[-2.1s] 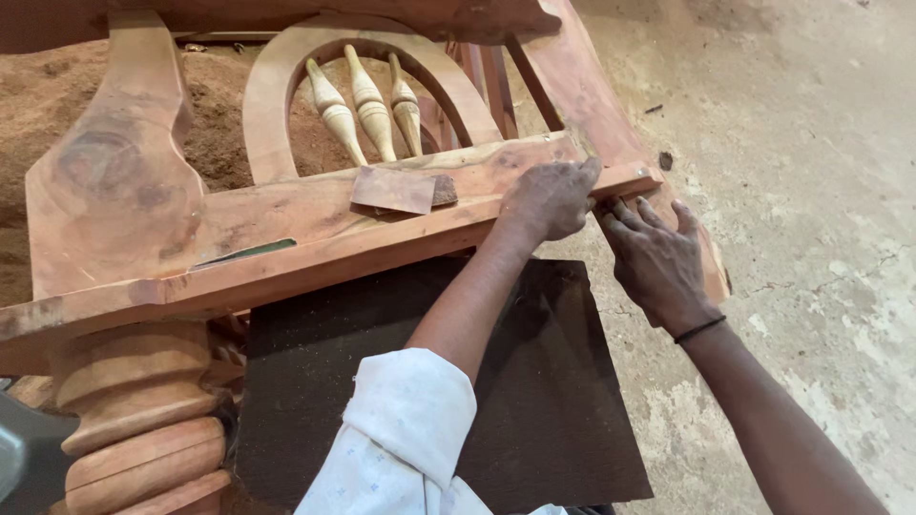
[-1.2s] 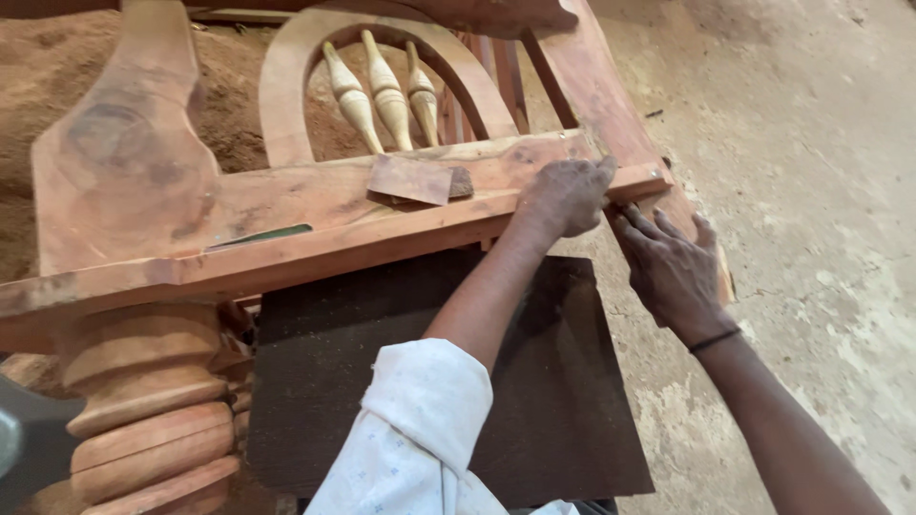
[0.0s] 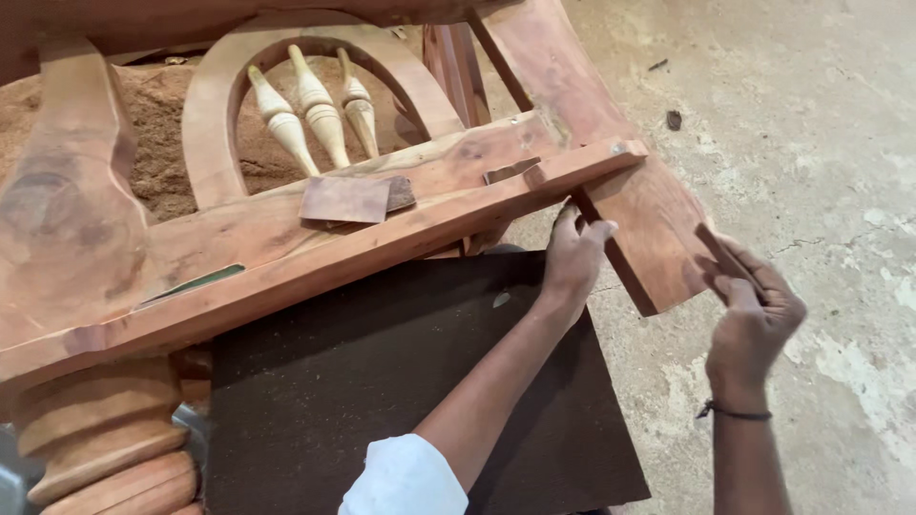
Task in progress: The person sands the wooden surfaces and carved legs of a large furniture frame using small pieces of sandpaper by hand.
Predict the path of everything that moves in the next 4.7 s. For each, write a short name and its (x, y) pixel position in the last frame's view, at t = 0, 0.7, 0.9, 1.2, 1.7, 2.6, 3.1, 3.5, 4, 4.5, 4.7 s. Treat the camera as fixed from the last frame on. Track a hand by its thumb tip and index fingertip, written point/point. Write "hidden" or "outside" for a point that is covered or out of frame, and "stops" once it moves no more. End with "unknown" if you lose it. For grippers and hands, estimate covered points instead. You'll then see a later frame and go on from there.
small folded brown sandpaper piece: (726, 259) (713, 260) (655, 302) (568, 261) (584, 217) (575, 218) (571, 218) (573, 232) (562, 240) (562, 236) (564, 222)
left hand: (611, 220)/(595, 198) (658, 312)/(627, 265) (646, 318)/(629, 273) (556, 267)/(548, 263) (598, 235)/(594, 210) (599, 226)/(598, 201) (580, 239)/(578, 229) (578, 231)/(577, 223) (552, 272)/(560, 262) (560, 253)/(569, 246) (571, 234)/(564, 245)
right hand: (730, 276)/(722, 245) (715, 274)/(708, 245) (649, 306)/(646, 292) (699, 236)/(703, 219) (659, 202)/(658, 191) (660, 199)/(661, 189) (655, 208)/(656, 197) (653, 211)/(655, 199) (647, 216)/(652, 203) (652, 216)/(654, 205) (657, 214)/(656, 205)

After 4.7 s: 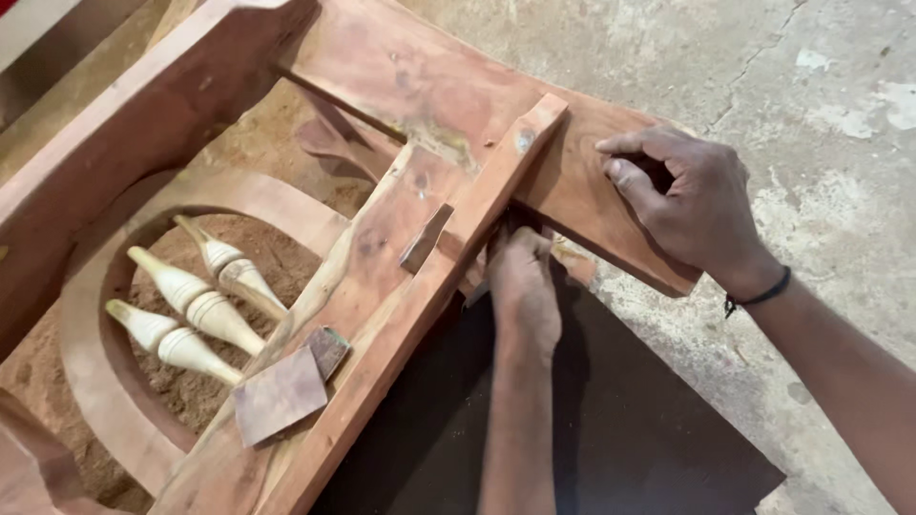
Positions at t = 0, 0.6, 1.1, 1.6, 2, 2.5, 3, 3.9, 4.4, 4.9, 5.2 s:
small folded brown sandpaper piece: (522, 222) (517, 231) (544, 258) (526, 258) (517, 263) (482, 250) (478, 243) (524, 252) (559, 277) (581, 291) (596, 302)
left hand: (538, 233)/(540, 243) (528, 240)/(525, 252) (531, 263)/(552, 254) (511, 231)/(515, 214) (525, 266)/(520, 228) (493, 245)/(491, 238) (485, 249)/(485, 236) (525, 258)/(529, 258) (560, 293)/(567, 292) (583, 312)/(595, 308) (606, 310)/(618, 299)
right hand: (617, 168)/(609, 155) (618, 181)/(608, 167) (633, 188)/(629, 174) (631, 203)/(619, 193) (629, 208)/(619, 195) (623, 220)/(608, 210) (613, 210)/(593, 203) (627, 200)/(620, 191) (634, 211)/(621, 199) (618, 201)/(605, 190) (612, 197)/(597, 195)

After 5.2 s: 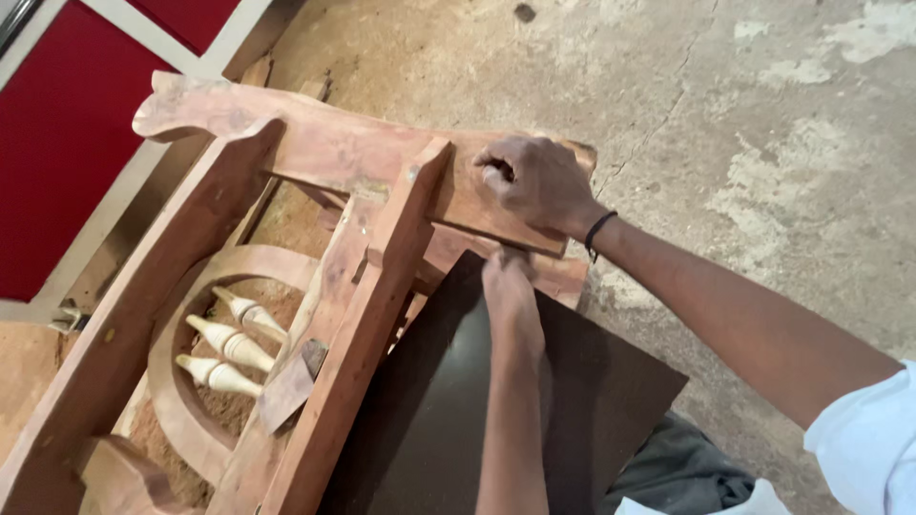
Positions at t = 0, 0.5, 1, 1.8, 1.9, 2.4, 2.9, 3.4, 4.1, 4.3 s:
small folded brown sandpaper piece: (515, 255) (526, 263) (523, 265) (543, 269) (538, 272) (543, 266) (551, 285) (540, 276) (534, 273) (524, 268)
left hand: (523, 259)/(534, 249) (530, 270)/(541, 249) (528, 264)/(531, 253) (549, 292)/(550, 268) (546, 280)/(546, 259) (553, 288)/(547, 257) (561, 301)/(563, 266) (549, 279)/(543, 249) (543, 289)/(542, 264) (535, 280)/(530, 261)

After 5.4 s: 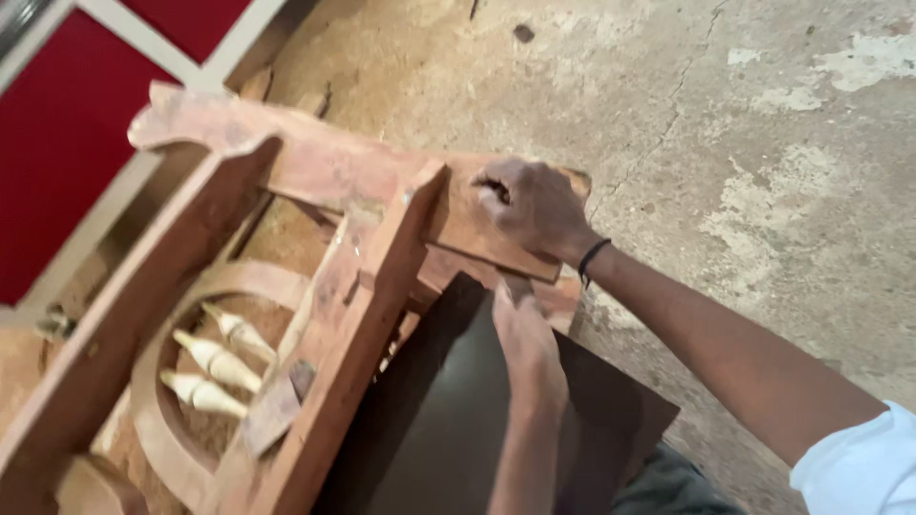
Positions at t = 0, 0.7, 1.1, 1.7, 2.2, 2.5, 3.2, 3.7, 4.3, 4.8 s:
small folded brown sandpaper piece: (518, 288) (494, 266) (482, 265) (468, 257) (481, 276) (459, 255) (458, 253) (459, 251) (458, 240) (469, 241)
left hand: (534, 297)/(525, 267) (507, 270)/(499, 267) (495, 266)/(498, 271) (476, 263)/(469, 278) (470, 274)/(472, 266) (464, 270)/(463, 263) (458, 255)/(449, 259) (477, 252)/(478, 242) (470, 243)/(481, 252) (472, 243)/(477, 250)
right hand: (486, 192)/(480, 188) (493, 190)/(491, 188) (490, 190)/(486, 186) (499, 194)/(493, 188) (489, 196)/(484, 186) (485, 187)/(480, 181) (488, 182)/(480, 174) (497, 178)/(487, 170) (493, 168)/(486, 161) (491, 168)/(485, 160)

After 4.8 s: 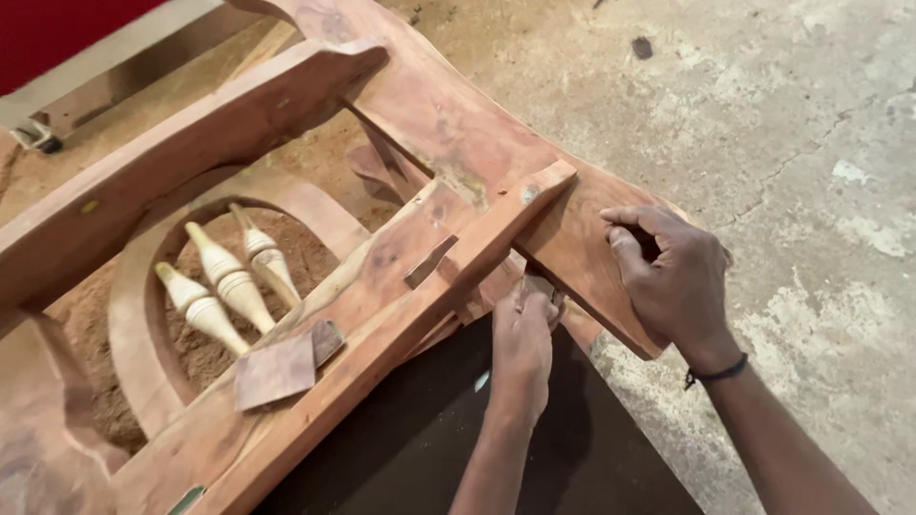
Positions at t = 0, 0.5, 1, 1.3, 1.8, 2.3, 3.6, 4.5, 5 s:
small folded brown sandpaper piece: (540, 285) (533, 269) (531, 256) (525, 261) (534, 268) (525, 270) (526, 270) (519, 279) (518, 263)
left hand: (541, 288)/(545, 300) (532, 279)/(532, 293) (541, 273)/(528, 284) (536, 272)/(522, 289) (537, 296)/(530, 293) (528, 292)/(515, 293) (531, 283)/(521, 299) (521, 297)/(513, 310) (532, 287)/(519, 298)

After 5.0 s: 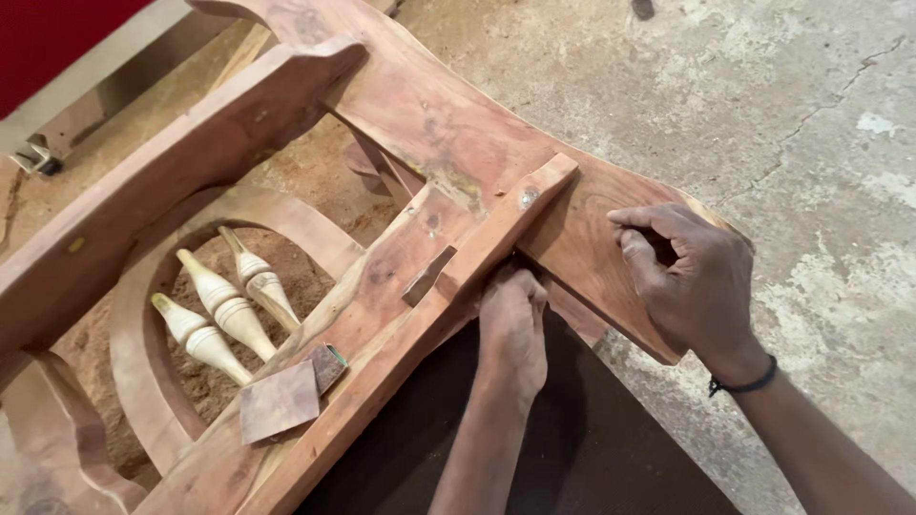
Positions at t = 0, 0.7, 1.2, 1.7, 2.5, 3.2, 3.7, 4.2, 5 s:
small folded brown sandpaper piece: (515, 266) (519, 279) (528, 286) (526, 265) hidden hidden (593, 311) hidden hidden
left hand: (532, 290)/(520, 303) (524, 303)/(519, 298) (520, 294)/(524, 308) (538, 284)/(541, 295) (583, 319)/(598, 313) (579, 310)/(589, 288) (601, 336)/(612, 315) (559, 294)/(571, 303) (570, 310)/(590, 321)
right hand: (627, 229)/(615, 212) (628, 238)/(619, 222) (627, 235)/(615, 219) (639, 229)/(626, 213) (643, 220)/(628, 206) (644, 218)/(635, 205) (644, 219)/(630, 206) (646, 222)/(633, 206) (641, 226)/(627, 209)

